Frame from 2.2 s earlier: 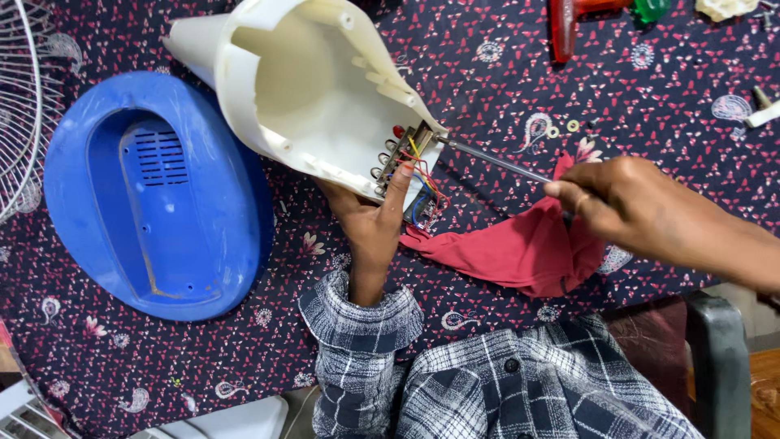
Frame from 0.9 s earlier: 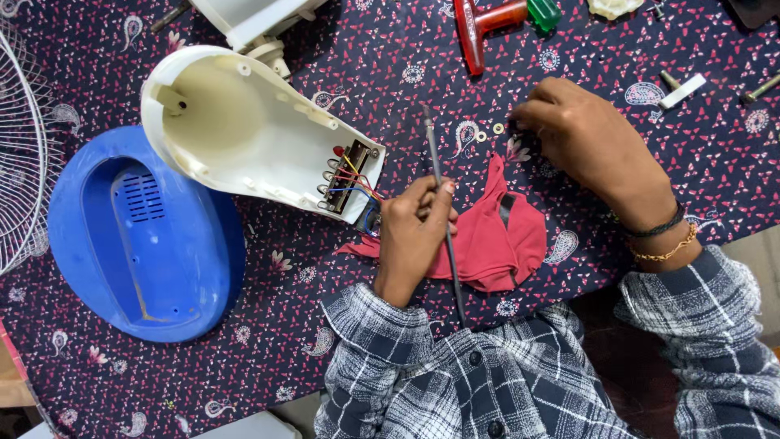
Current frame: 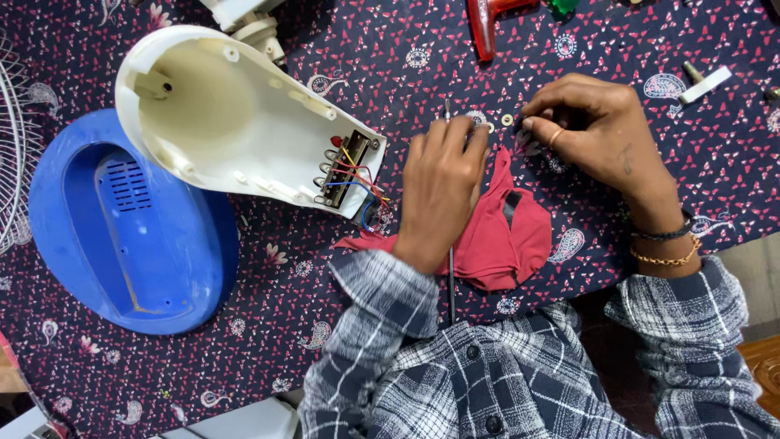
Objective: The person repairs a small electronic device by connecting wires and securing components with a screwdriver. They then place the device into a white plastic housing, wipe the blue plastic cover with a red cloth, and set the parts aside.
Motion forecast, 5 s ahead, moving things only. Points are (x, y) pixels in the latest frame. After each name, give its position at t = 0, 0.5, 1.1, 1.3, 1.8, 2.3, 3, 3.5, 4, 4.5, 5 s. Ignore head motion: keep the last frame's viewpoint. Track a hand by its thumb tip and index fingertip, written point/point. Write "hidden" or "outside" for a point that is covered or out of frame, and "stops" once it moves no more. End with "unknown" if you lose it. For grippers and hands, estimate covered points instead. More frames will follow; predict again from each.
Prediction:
small metal screw: (520, 124) hidden hidden hidden (499, 124) (494, 125) (392, 170) (322, 202) (321, 202) hidden hidden
left hand: (482, 154)/(480, 130) (483, 142)/(484, 130) (479, 113)/(483, 106) (478, 115)/(482, 108) (485, 125)/(492, 118) (480, 131)/(489, 124) (396, 241)/(404, 240) (337, 225)/(288, 200) (345, 214)/(296, 185) stops
right hand: (531, 125)/(529, 111) (520, 130)/(517, 112) (518, 133)/(523, 118) (516, 137)/(523, 124) (510, 132)/(509, 116) (503, 135)/(504, 119) (418, 252)/(400, 234) (345, 215)/(328, 197) (337, 211)/(326, 194) (354, 215)/(328, 199) (339, 215)/(330, 198)

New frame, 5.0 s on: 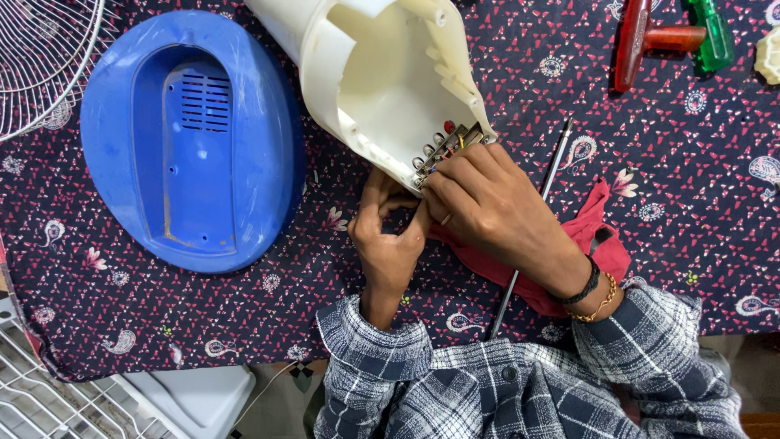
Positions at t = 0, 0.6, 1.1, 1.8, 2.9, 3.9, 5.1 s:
right hand: (432, 201)/(434, 182) (429, 198)/(428, 177) (433, 194)/(434, 172) (432, 187)/(428, 185) (427, 187)/(425, 194) (431, 184)/(431, 185) (444, 178)/(440, 190)

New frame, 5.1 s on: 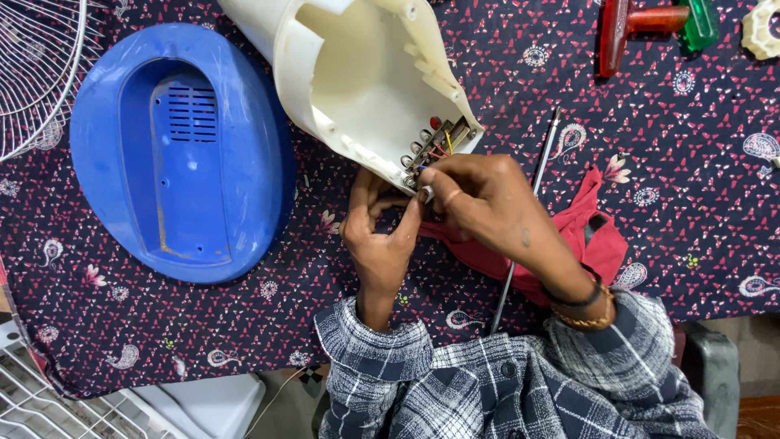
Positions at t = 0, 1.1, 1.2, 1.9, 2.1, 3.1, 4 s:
white plastic fan housing: (361, 83) (357, 78) (356, 81) (372, 76) (374, 76) (365, 62) (370, 54)
long metal screwdriver shaft: (526, 219) (734, 173) (707, 186) (573, 251) (586, 256) (637, 258) (618, 265)
small metal screw: (411, 182) (411, 182) (411, 182) (421, 185) (423, 185) (424, 174) (428, 164)
left hand: (417, 194)/(376, 153) (414, 194)/(370, 152) (414, 194)/(371, 154) (423, 194)/(385, 157) (424, 193)/(384, 156) (428, 180)/(384, 145) (435, 174)/(393, 140)
right hand: (431, 180)/(429, 191) (716, 171)/(687, 156) (629, 206)/(632, 182) (518, 231)/(527, 225) (524, 238)/(525, 226) (542, 239)/(540, 221) (540, 241)/(535, 201)

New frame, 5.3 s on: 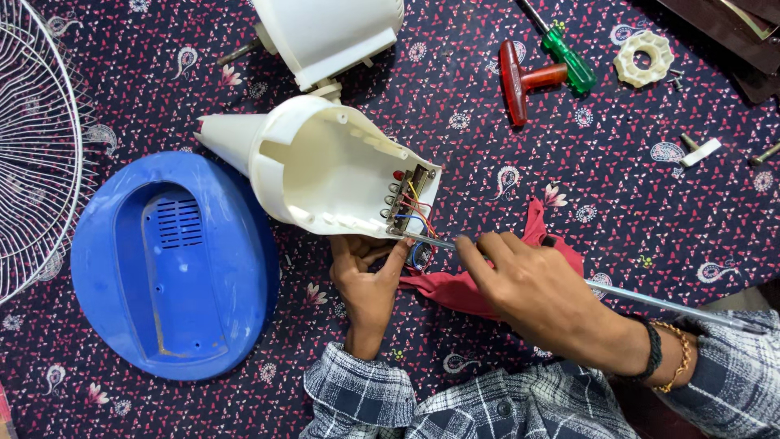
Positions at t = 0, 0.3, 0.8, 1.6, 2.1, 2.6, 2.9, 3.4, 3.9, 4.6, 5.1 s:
long metal screwdriver shaft: (567, 278) (556, 284) (547, 274) (523, 235) (536, 238) (407, 263) (313, 315) (261, 340) (297, 328) (314, 305) (545, 280)
red T-shaped screwdriver handle: (524, 82) (524, 82) (524, 82) (524, 82) (524, 82) (520, 78) (521, 92) (528, 282) (537, 297) (525, 324) (697, 323)
left hand: (405, 238)/(357, 209) (404, 239)/(361, 216) (405, 237)/(360, 215) (413, 229)/(363, 205) (391, 249)/(372, 236) (420, 280)/(435, 273) (344, 327)/(358, 309) (231, 348)/(198, 338) (248, 337)/(245, 328) (312, 307)/(307, 306) (566, 299)/(582, 292)
right hand: (492, 279)/(468, 238) (489, 276)/(469, 239) (454, 264)/(449, 242) (449, 226)/(457, 237) (531, 233)/(510, 205) (504, 105)/(538, 86) (504, 114)/(534, 99) (570, 305)/(532, 275) (583, 325)/(542, 299) (512, 359)/(492, 331) (694, 333)/(658, 317)

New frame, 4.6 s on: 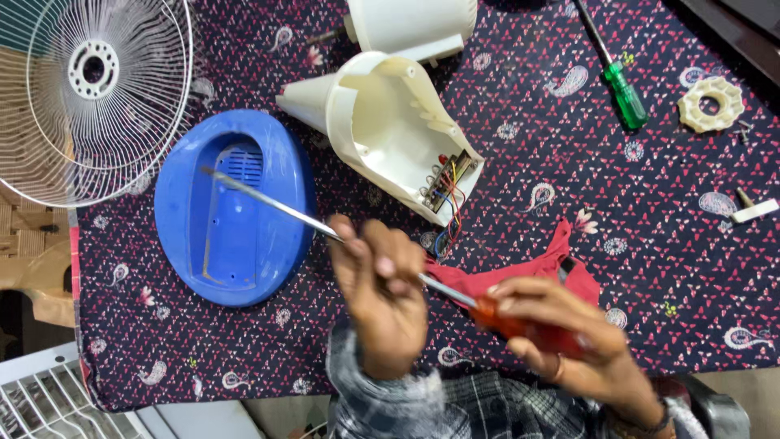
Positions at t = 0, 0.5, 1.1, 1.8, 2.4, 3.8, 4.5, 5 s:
white plastic fan housing: (390, 132) (390, 132) (390, 132) (390, 132) (390, 132) (370, 102) (381, 117) (375, 115)
long metal screwdriver shaft: (347, 240) (568, 296) (533, 280) (540, 283) (520, 284) (500, 286) (538, 274) (555, 256)
red T-shaped screwdriver handle: (536, 327) (734, 390) (712, 396) (719, 407) (699, 427) (642, 432) (732, 406) (742, 352)
left hand: (346, 237)/(343, 235) (579, 301)/(598, 300) (494, 252)/(515, 250) (487, 249)/(505, 242) (461, 238)/(471, 230) (320, 55)/(331, 35) (339, 53)/(341, 38) (338, 41)/(340, 33)
right hand: (512, 343)/(498, 310) (725, 393)/(687, 368) (668, 389)/(635, 360) (717, 386)/(682, 336) (662, 418)/(649, 377) (620, 416)/(603, 365) (613, 332)/(621, 279) (670, 359)/(665, 312)

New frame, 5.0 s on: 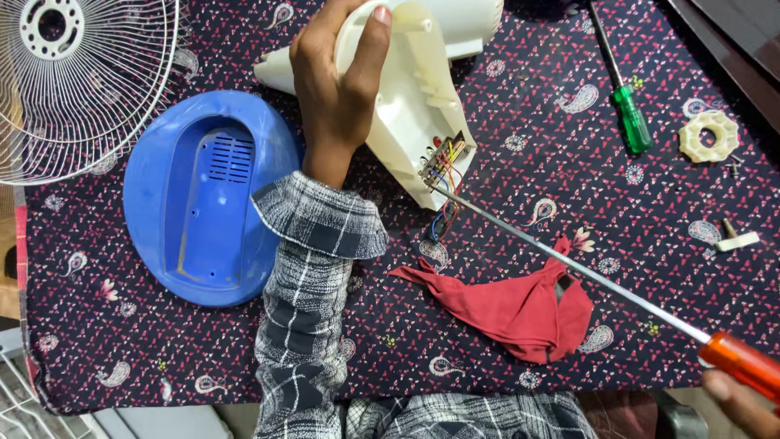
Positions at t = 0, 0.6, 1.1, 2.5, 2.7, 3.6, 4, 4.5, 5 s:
white plastic fan housing: (406, 102) (407, 91) (406, 93) (405, 99) (407, 103) (387, 116) (384, 122) (377, 117) (374, 104)
long metal screwdriver shaft: (565, 260) (578, 276) (584, 301) (530, 278) (596, 240) (571, 116) stops
red T-shaped screwdriver handle: (746, 366) (743, 366) hidden (700, 396) (738, 371) (597, 240) stops
dark capacitor with wires: (439, 226) (439, 226) (439, 226) (439, 226) (439, 226) (444, 211) (438, 172) (388, 110) (359, 94)
left hand: (379, 17)/(378, 8) (381, 10)/(378, 4) (389, 28)/(377, 6) (376, 48)/(370, 20) (395, 76)/(368, 22) (367, 110)/(343, 37) (366, 120)/(341, 48) (362, 117)/(333, 43) (364, 108)/(338, 37)
right hand: (677, 370)/(675, 323) (670, 366)/(653, 330) (682, 385)/(657, 355) (668, 416)/(649, 368) (686, 389)/(676, 337) (452, 221)/(460, 169) (452, 150)/(448, 139) (412, 166)/(393, 121) (377, 117)/(368, 86)

